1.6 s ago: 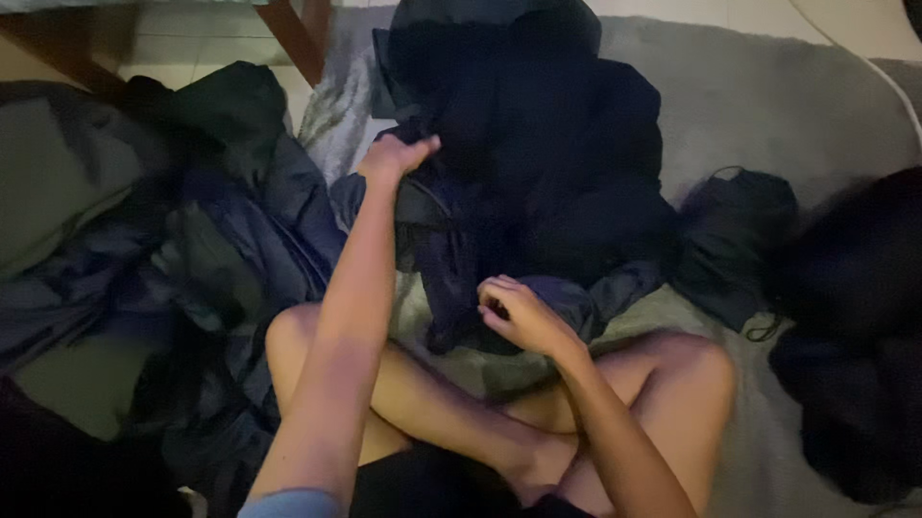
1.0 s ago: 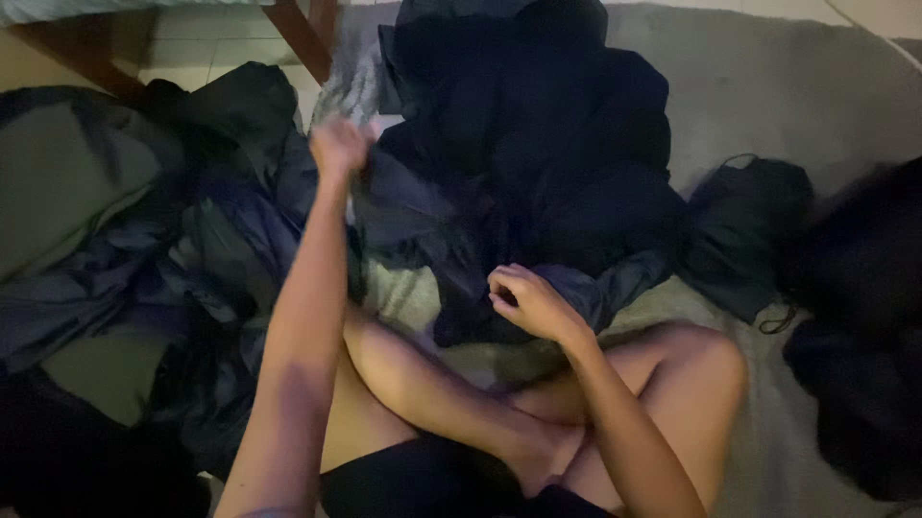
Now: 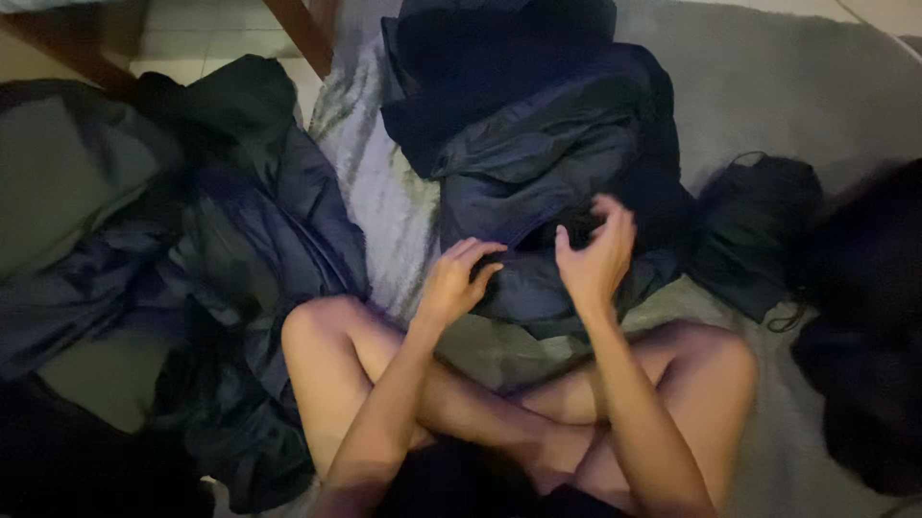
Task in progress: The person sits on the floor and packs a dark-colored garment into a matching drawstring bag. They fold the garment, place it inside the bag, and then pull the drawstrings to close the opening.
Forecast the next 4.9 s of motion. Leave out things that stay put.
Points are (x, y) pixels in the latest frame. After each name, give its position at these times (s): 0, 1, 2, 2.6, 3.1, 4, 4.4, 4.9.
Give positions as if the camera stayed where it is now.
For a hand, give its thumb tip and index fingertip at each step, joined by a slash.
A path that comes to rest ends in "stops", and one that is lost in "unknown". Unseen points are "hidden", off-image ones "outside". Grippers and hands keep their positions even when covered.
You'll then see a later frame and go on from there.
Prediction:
dark navy jacket: (545, 165) (535, 170) (527, 170) (534, 171) (533, 172) stops
left hand: (503, 266)/(506, 251) (498, 255)/(502, 251) (443, 235)/(455, 228) (492, 256)/(499, 252) (499, 257)/(502, 255) (466, 262)/(464, 261) (478, 256)/(489, 258) (489, 256)/(491, 256)
right hand: (561, 234)/(593, 203) (514, 272)/(526, 250) (611, 286)/(622, 216) (504, 263)/(513, 255) (507, 260)/(514, 255) (527, 246)/(530, 254) (522, 250)/(522, 259) (511, 254)/(514, 261)

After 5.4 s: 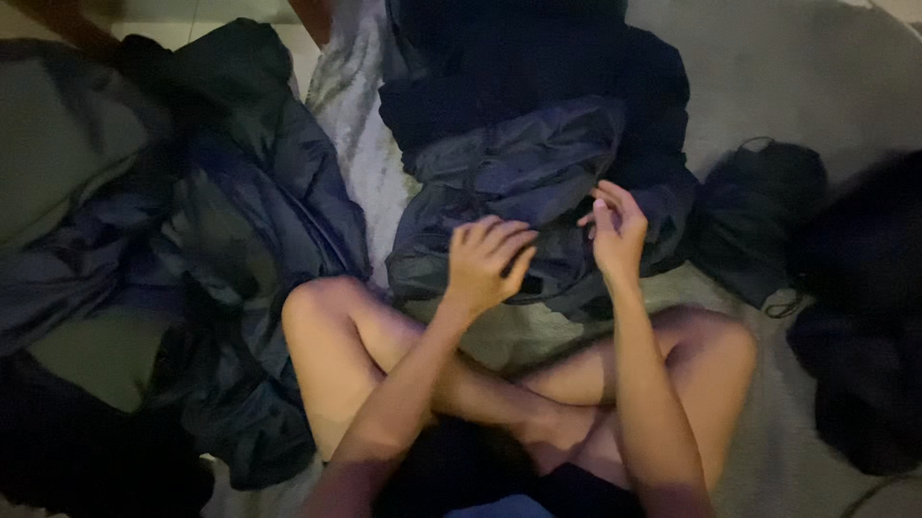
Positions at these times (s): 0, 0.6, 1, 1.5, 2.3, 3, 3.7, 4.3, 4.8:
left hand: (535, 249)/(534, 236) (524, 236)/(528, 234) (507, 229)/(523, 214) (487, 228)/(508, 225) (518, 242)/(517, 239) (505, 231)/(511, 230) (507, 231)/(514, 240) (517, 240)/(515, 241) (517, 235)/(521, 238)
right hand: (599, 201)/(598, 184) (615, 186)/(628, 192) (591, 251)/(621, 180) (595, 265)/(590, 237) (608, 201)/(630, 189) (575, 265)/(576, 250) (597, 219)/(617, 180) (555, 202)/(569, 214) (530, 239)/(535, 238)

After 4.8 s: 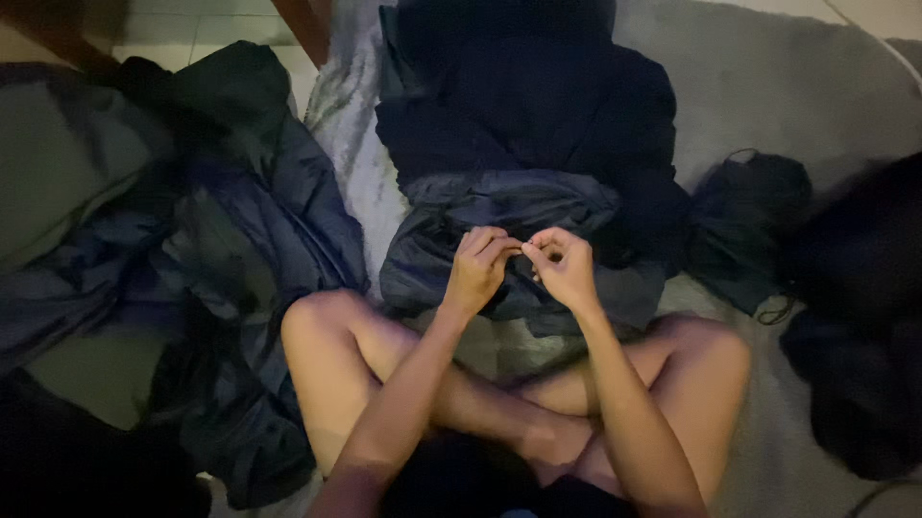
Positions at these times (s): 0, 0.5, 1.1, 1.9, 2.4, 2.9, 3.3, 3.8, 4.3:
dark navy jacket: (530, 170) (531, 173) (532, 167) (542, 144) (540, 141) (536, 142) (535, 139) stops
left hand: (514, 244)/(518, 247) (464, 229)/(469, 235) (505, 256)/(510, 253) (503, 138)/(488, 101) (507, 272)/(485, 258) (503, 258)/(503, 266) (498, 273)/(497, 249) (481, 291)/(475, 290) (501, 298)/(490, 297)
right hand: (526, 248)/(531, 248) (569, 229)/(575, 233) (581, 225)/(585, 229) (613, 231)/(619, 236) (514, 251)/(520, 251) (522, 254)/(529, 256) (533, 248)/(541, 247) (547, 238)/(551, 245) (512, 255)/(516, 260)

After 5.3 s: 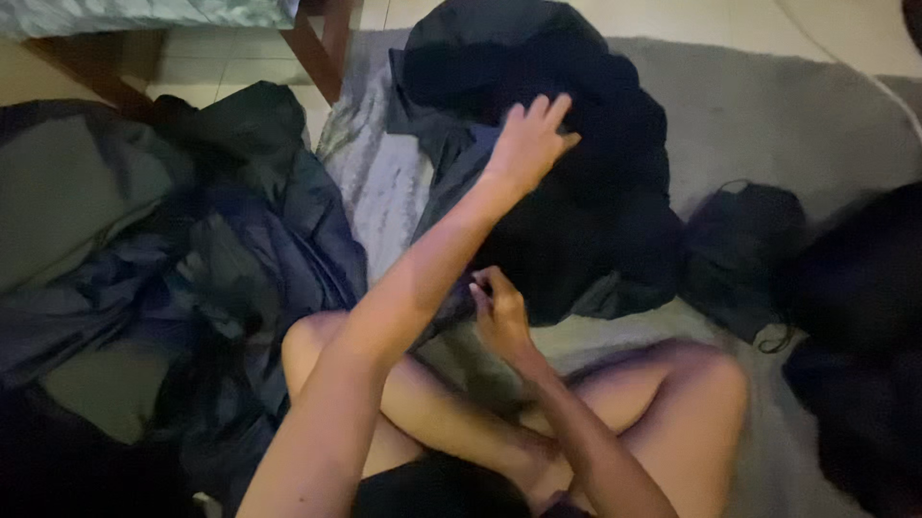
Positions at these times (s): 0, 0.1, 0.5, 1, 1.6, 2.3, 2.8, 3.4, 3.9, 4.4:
left hand: (553, 144)/(580, 139) (554, 227)/(575, 146) (453, 330)/(449, 269) (426, 293)/(456, 271) (408, 266)/(420, 241) (399, 285)/(420, 231) (442, 276)/(437, 267) (445, 271)/(446, 251) (446, 282)/(441, 272) (426, 291)/(423, 287)
right hand: (476, 285)/(475, 285) (459, 297)/(459, 286) (574, 288)/(563, 265) (528, 241)/(502, 193) (600, 254)/(621, 238) (573, 261)/(573, 250) (481, 304)/(491, 282) (446, 294)/(449, 281) (462, 282)/(465, 281) (460, 288)/(457, 286)

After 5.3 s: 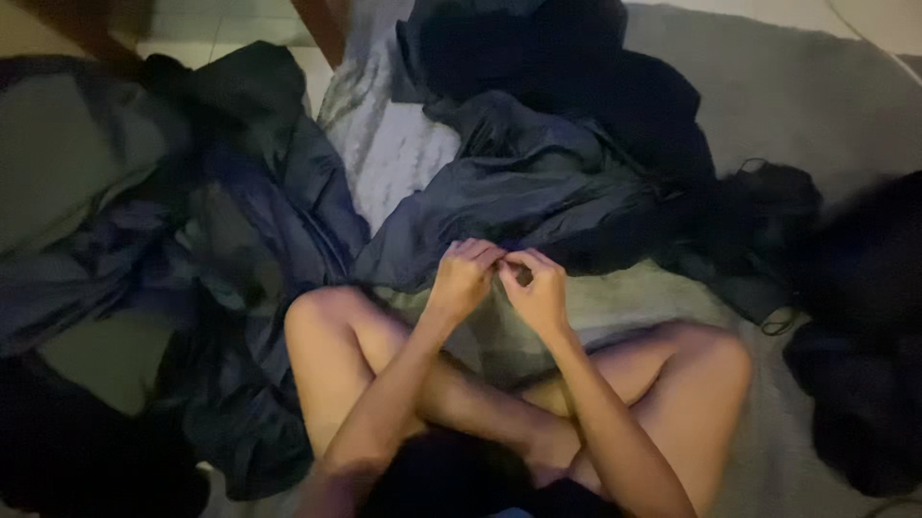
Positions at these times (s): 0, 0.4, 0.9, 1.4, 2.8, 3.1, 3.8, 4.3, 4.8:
left hand: (493, 264)/(503, 260) (472, 241)/(486, 247) (472, 242)/(487, 242) (471, 236)/(484, 236) (499, 259)/(501, 262) (498, 253)/(498, 261) (486, 245)/(489, 251) (492, 251)/(502, 253) (490, 257)/(502, 256)
right hand: (502, 263)/(502, 262) (553, 254)/(568, 247) (580, 269)/(583, 250) (605, 241)/(608, 220) (514, 264)/(513, 263) (528, 264)/(526, 263) (550, 254)/(553, 259) (560, 248)/(579, 251) (618, 211)/(606, 204)

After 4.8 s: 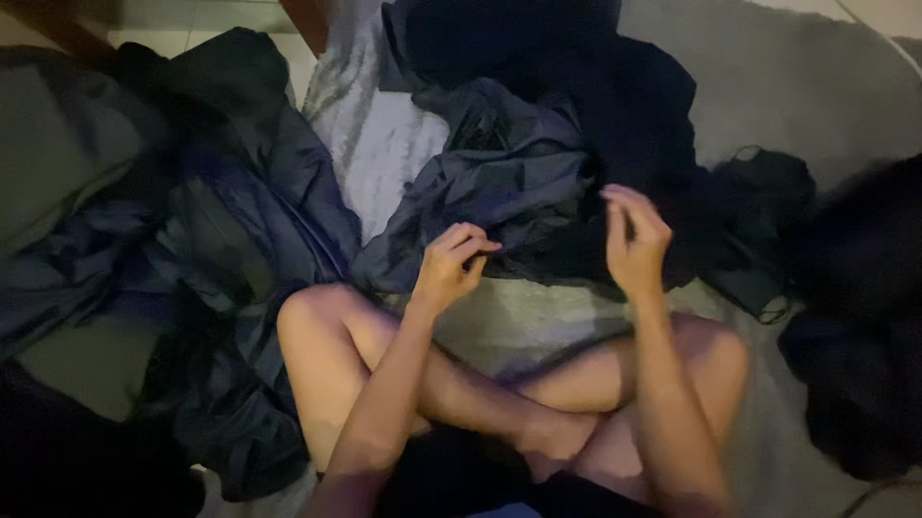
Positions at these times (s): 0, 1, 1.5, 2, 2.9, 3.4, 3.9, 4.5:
left hand: (485, 251)/(497, 250) (456, 255)/(466, 245) (453, 240)/(461, 236) (456, 225)/(464, 221) (502, 265)/(504, 254) (510, 258)/(511, 256) (483, 252)/(486, 252) (523, 264)/(521, 238)
right hand: (616, 203)/(604, 196) (689, 174)/(707, 178) (628, 214)/(619, 159) (554, 271)/(553, 242) (501, 266)/(505, 243) (514, 256)/(517, 249) (531, 258)/(534, 257) (546, 259)/(546, 257)

